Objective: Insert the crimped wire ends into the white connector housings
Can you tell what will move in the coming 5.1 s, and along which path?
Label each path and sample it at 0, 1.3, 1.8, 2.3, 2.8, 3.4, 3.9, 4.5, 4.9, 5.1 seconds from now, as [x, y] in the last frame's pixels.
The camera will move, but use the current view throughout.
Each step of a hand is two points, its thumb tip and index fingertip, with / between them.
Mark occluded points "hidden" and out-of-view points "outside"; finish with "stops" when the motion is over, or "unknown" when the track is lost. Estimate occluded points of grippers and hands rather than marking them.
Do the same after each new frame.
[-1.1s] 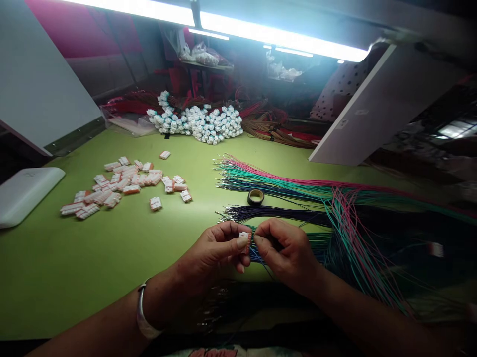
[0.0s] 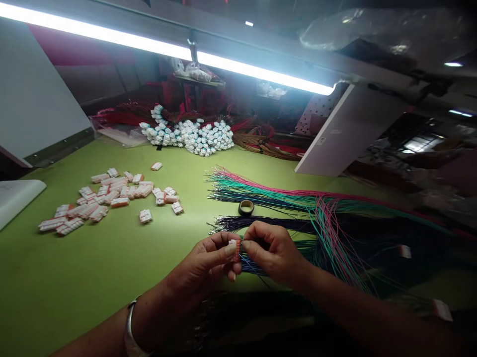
teal crimped wire: hidden [250, 201] [248, 238] [252, 241] [251, 242] [247, 246] stops
right hand: [246, 243]/[249, 251] [252, 202]/[252, 206] [253, 239]/[253, 245] [258, 243]/[257, 251] [257, 242]/[256, 248] [255, 248]/[254, 256] stops

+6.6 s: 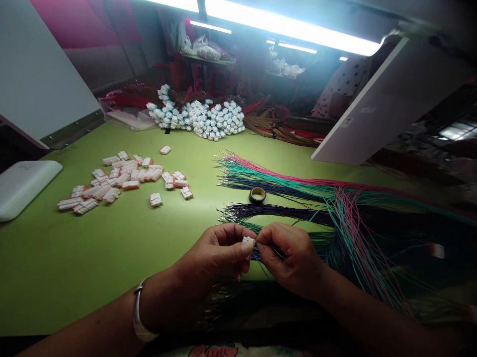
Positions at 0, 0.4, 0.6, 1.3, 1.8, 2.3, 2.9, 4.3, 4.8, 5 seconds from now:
white and orange connector housing: [248, 243] [247, 240] [248, 243] [240, 230] [240, 230] [240, 231] [239, 231] [242, 234] stops
pink crimped wire: hidden hidden hidden hidden [275, 171] [276, 171] [282, 140] [255, 226] stops
left hand: [255, 243]/[254, 241] [254, 240]/[253, 238] [256, 243]/[255, 241] [247, 229]/[246, 225] [247, 227]/[245, 225] [246, 226]/[246, 225] [245, 227]/[244, 226] [248, 232]/[250, 229] [250, 235]/[249, 232] [251, 236]/[250, 234]
right hand: [263, 244]/[263, 252] [263, 241]/[264, 249] [262, 243]/[263, 252] [275, 195]/[275, 196] [274, 176]/[275, 171] [274, 176]/[276, 172] [288, 152]/[287, 160] [262, 229]/[262, 235] [259, 228]/[264, 238] [258, 230]/[264, 240]

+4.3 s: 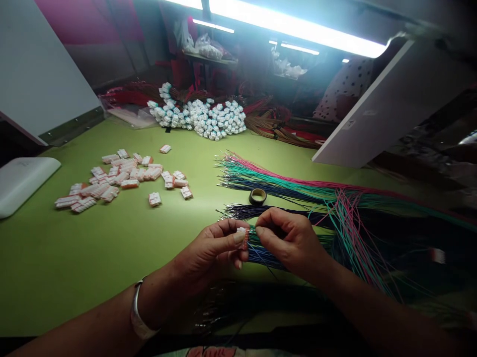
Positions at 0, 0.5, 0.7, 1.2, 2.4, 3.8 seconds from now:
white and orange connector housing: [242, 236] [244, 237] [244, 238] [246, 241] [246, 244] outside
pink crimped wire: [256, 228] [257, 228] [255, 229] [253, 232] [255, 239] hidden
left hand: [248, 235]/[250, 232] [250, 238]/[249, 234] [252, 239]/[250, 236] [253, 241]/[252, 239] [253, 243]/[252, 241] [262, 250]/[255, 233]
right hand: [262, 232]/[262, 238] [259, 230]/[264, 241] [258, 232]/[264, 243] [256, 235]/[262, 247] [259, 241]/[261, 250] outside

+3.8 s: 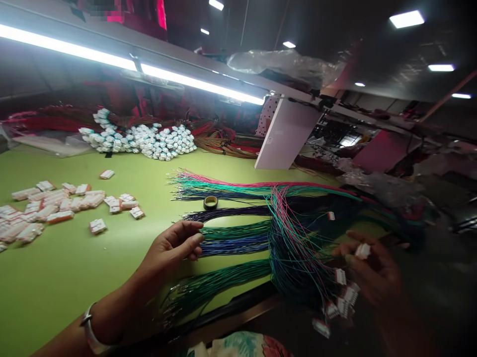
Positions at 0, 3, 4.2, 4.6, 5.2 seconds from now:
white and orange connector housing: hidden hidden hidden [148, 238] [164, 277]
pile of white and orange connector housings: [52, 208] hidden [67, 224] [84, 230] [84, 230]
green crimped wire: hidden hidden hidden [211, 278] [205, 297]

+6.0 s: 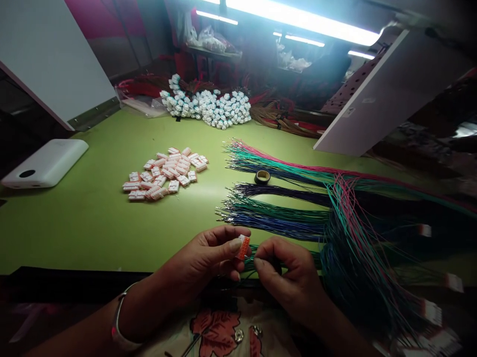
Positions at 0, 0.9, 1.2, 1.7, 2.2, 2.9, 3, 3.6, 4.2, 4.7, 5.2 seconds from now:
blue crimped wire: hidden hidden hidden hidden hidden [278, 226] [276, 226] [276, 226] [268, 224] [257, 247] [255, 253]
left hand: [245, 242]/[249, 236] [251, 250]/[247, 245] [248, 248]/[245, 245] [250, 250]/[245, 248] [250, 252]/[245, 250] [243, 243]/[241, 241] [244, 243]/[242, 241] [243, 244]/[242, 244] [242, 240]/[241, 241] [246, 241]/[246, 239] [247, 245]/[247, 242]
right hand: [260, 260]/[263, 272] [259, 265]/[257, 276] [257, 262]/[258, 273] [255, 264]/[253, 273] [254, 266]/[252, 276] [283, 230]/[281, 230] [282, 229]/[281, 232] [284, 227]/[282, 235] [274, 228]/[270, 231] [263, 251]/[263, 259] [261, 254]/[261, 264]

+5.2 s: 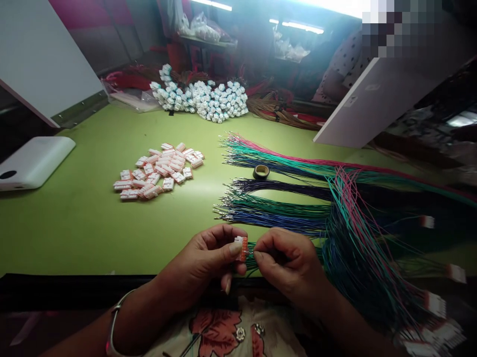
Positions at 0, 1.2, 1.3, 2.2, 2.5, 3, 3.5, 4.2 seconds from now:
white and orange connector housing: [241, 248] [241, 249] [242, 251] [235, 226] [234, 227] [235, 228] [239, 233] [241, 235]
green crimped wire: hidden hidden hidden [273, 202] [267, 202] [261, 207] [254, 235] [253, 241]
left hand: [245, 244]/[246, 241] [250, 250]/[244, 250] [250, 250]/[244, 251] [242, 223]/[239, 221] [240, 222]/[237, 222] [240, 224]/[239, 223] [243, 228]/[243, 225] [247, 234]/[242, 231]
right hand: [261, 253]/[260, 264] [258, 262]/[258, 272] [256, 263]/[256, 272] [276, 206]/[279, 210] [273, 205]/[275, 211] [267, 208]/[266, 211] [259, 237]/[259, 246] [256, 244]/[260, 255]

